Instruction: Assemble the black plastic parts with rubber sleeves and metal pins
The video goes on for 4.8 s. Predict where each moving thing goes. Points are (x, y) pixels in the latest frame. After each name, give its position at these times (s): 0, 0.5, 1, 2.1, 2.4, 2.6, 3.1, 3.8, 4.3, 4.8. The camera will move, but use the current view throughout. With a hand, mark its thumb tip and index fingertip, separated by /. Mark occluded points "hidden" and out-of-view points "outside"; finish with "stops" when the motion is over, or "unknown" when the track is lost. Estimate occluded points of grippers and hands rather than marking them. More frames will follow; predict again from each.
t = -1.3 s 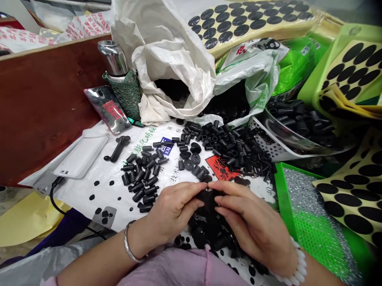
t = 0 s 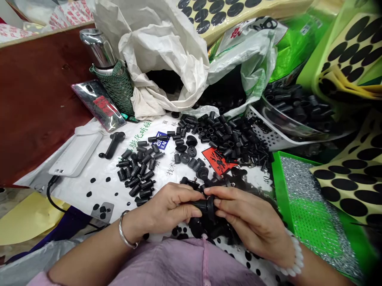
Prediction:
black plastic wheel assembly with sleeve and pin: (208, 208) (210, 202) (207, 202) (208, 201) (208, 200) (205, 190) (208, 188) (208, 200) (209, 189) (196, 180)
left hand: (203, 210)/(207, 210) (200, 206)/(209, 191) (201, 203)/(212, 192) (202, 203)/(206, 198) (199, 200)/(207, 190) (197, 192)/(204, 183) (192, 191)/(203, 178) (200, 201)/(207, 197) (198, 194)/(206, 184) (187, 181)/(197, 171)
right hand: (222, 210)/(214, 209) (221, 202)/(219, 203) (224, 201)/(217, 203) (211, 212)/(204, 183) (209, 211)/(207, 186) (203, 199)/(203, 179) (213, 207)/(210, 173) (217, 212)/(211, 183) (210, 197)/(201, 180) (243, 164)/(238, 154)

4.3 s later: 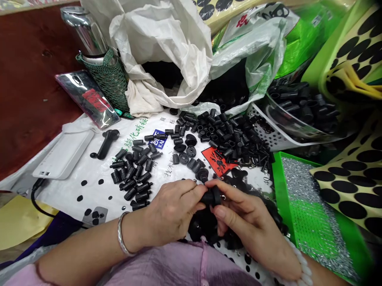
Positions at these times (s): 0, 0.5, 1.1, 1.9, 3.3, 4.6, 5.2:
black plastic wheel assembly with sleeve and pin: (212, 196) (197, 185) (195, 191) hidden hidden hidden hidden
black plastic disc: hidden hidden hidden (195, 152) (196, 146) (222, 174) (235, 193)
metal pin: hidden hidden hidden hidden hidden (236, 181) (245, 195)
left hand: (200, 202)/(208, 191) (187, 187)/(198, 176) (183, 189)/(188, 176) (192, 159)/(193, 152) (199, 153)/(194, 148) (223, 180)/(236, 164) (235, 203)/(241, 184)
right hand: (213, 205)/(202, 185) (246, 167)/(241, 156) (256, 168)/(250, 168) (222, 168)/(222, 171) (262, 186)/(263, 195) (253, 201)/(236, 194) (260, 210)/(248, 204)

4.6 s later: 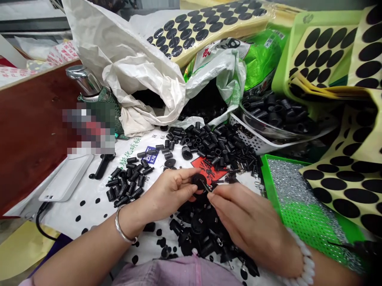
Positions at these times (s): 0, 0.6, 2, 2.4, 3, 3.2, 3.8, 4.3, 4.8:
black plastic disc: (198, 183) (209, 199) (210, 202) (216, 192) (206, 195) (202, 201) (202, 209) (198, 204) (200, 209)
metal pin: (207, 188) (213, 200) hidden (209, 186) (198, 191) (200, 198) (202, 201) (205, 203) (208, 208)
black rubber sleeve: hidden hidden hidden hidden (178, 191) (183, 197) (188, 204) (190, 201) (192, 211)
left hand: (199, 188)/(211, 172) (207, 209)/(215, 191) (200, 199)/(211, 201) (157, 174)/(156, 170) (175, 196)/(183, 185) (183, 203)/(192, 192) (189, 207)/(197, 200) (188, 202)/(198, 199) (192, 209)/(202, 211)
right hand: (221, 205)/(207, 200) (227, 213)/(215, 209) unknown

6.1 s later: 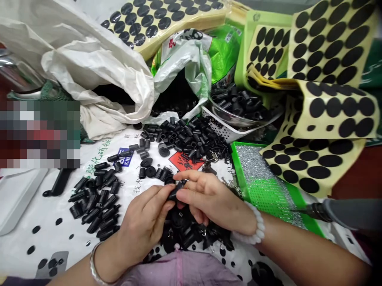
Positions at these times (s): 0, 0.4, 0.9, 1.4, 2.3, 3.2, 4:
black plastic disc: (181, 189) (171, 180) hidden hidden hidden hidden hidden
black rubber sleeve: (173, 194) (162, 182) hidden hidden hidden hidden hidden
black plastic disc: hidden hidden hidden (167, 152) (172, 181) (175, 200) (180, 205)
metal pin: hidden hidden hidden (213, 165) (183, 187) (183, 206) (186, 206)
left hand: (168, 202)/(176, 188) (160, 187)/(165, 176) (146, 169)/(148, 163) (168, 156)/(170, 149) (168, 179)/(180, 178) (180, 179)/(182, 214) (186, 182)/(186, 220)
right hand: (173, 189)/(171, 182) (219, 167)/(223, 173) (222, 167)/(223, 172) (221, 167)/(219, 166) (200, 194)/(191, 191) (212, 222)/(191, 219) (210, 216)/(192, 212)

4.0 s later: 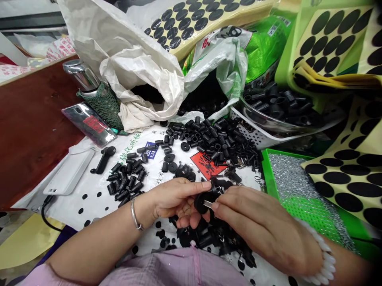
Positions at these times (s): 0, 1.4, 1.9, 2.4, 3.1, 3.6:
black plastic disc: (202, 203) (210, 202) (212, 201) (196, 210) (202, 218) (201, 217)
left hand: (210, 181)/(207, 218) (207, 206)/(213, 191) (211, 216)/(214, 192) (194, 221)/(205, 200) (202, 238)/(207, 206) (193, 216)/(204, 210)
right hand: (235, 219)/(214, 211) (217, 207)/(215, 203) (221, 204)/(218, 204) (206, 215)/(203, 213) (212, 224)/(209, 224) (211, 226)/(206, 223)

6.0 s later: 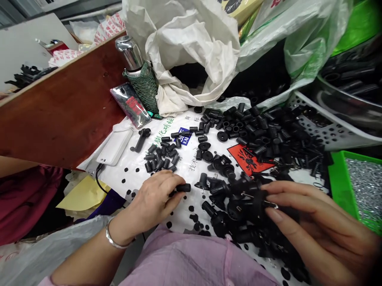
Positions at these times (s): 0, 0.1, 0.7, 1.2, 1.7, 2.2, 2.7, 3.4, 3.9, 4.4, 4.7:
black plastic disc: (259, 204) (256, 205) (242, 208) (248, 205) (247, 212) (235, 207) (244, 197) (244, 207) (250, 208) (225, 176) (215, 171)
metal pin: (269, 204) (265, 204) (250, 201) (257, 204) (258, 212) (247, 210) (254, 197) (255, 210) hidden hidden hidden
black rubber sleeve: (183, 188) (182, 181) (217, 189) (218, 189) (217, 198) (225, 199) (229, 195) (230, 204) (237, 204) (216, 174) hidden
left hand: (180, 193)/(186, 183) (184, 187)/(188, 177) (220, 196)/(221, 184) (230, 203)/(224, 185) (216, 192)/(219, 188) (221, 197)/(231, 189) (228, 198)/(236, 191) (232, 207)/(242, 207) (228, 207)/(245, 202) (213, 181)/(222, 171) (211, 178)/(215, 162)
right hand: (270, 211)/(267, 206) (271, 212)/(267, 205) (259, 212)/(257, 201) (264, 215)/(261, 204) (265, 221)/(262, 213) (250, 216)/(244, 207) (257, 216)/(252, 189) (248, 238)/(244, 193) (249, 224)/(242, 194) (310, 184)/(300, 179) (306, 188)/(311, 192)

